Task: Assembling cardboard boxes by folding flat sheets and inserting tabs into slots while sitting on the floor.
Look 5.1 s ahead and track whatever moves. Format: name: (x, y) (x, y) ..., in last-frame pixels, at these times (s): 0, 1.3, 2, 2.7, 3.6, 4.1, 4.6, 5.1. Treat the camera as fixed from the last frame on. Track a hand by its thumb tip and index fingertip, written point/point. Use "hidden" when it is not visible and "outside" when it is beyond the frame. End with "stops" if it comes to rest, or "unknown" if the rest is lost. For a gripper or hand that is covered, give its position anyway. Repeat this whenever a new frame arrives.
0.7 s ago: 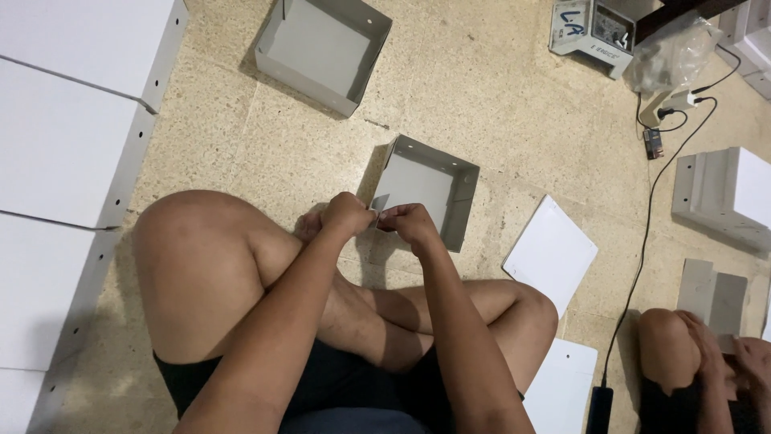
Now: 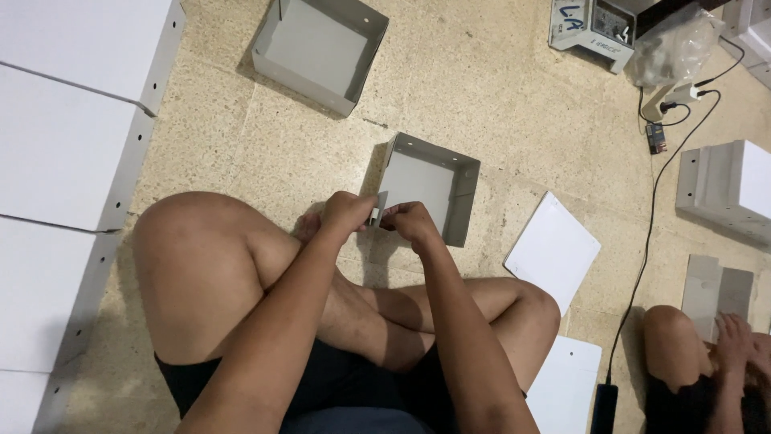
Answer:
open grey cardboard box: (426, 190) (428, 193) (426, 199) (423, 202) (420, 107) (407, 86) (411, 72) (414, 69)
open grey cardboard box: (318, 49) (318, 49) (318, 49) (318, 49) (318, 49) (318, 49) (324, 17) (335, 12)
left hand: (374, 206)/(368, 215) (379, 217)/(369, 226) (375, 217)/(363, 224) (371, 223)/(358, 235) (361, 124)/(347, 136) (356, 101)/(348, 123) (359, 90)/(359, 114) (367, 87)/(369, 111)
right hand: (381, 218)/(381, 217) (436, 220)/(443, 226) (457, 247)/(460, 257) (456, 249)/(459, 261) (451, 163)/(454, 174) (436, 143)/(441, 153) (442, 127)/(446, 139) (447, 124)/(445, 133)

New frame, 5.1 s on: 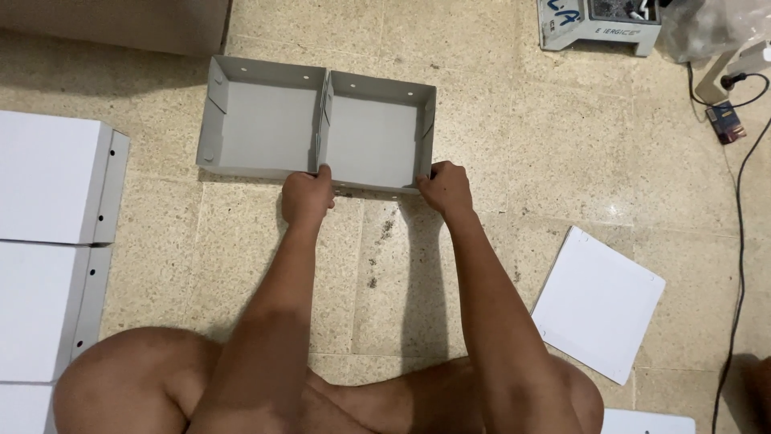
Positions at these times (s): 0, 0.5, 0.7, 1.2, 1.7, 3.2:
open grey cardboard box: (376, 133) (379, 130) (380, 129) (385, 130) (389, 130) (448, 120)
open grey cardboard box: (263, 117) (264, 115) (264, 115) (264, 113) (268, 112) (337, 101)
left hand: (322, 172)/(330, 195) (329, 169)/(323, 196) (318, 172)/(306, 186) (322, 185)/(333, 177) (320, 177)/(339, 176) (378, 237)/(391, 213)
right hand: (428, 179)/(429, 188) (427, 176)/(432, 185) (421, 164)/(437, 167) (334, 186)/(328, 168) (342, 184)/(331, 170) (395, 226)/(403, 201)

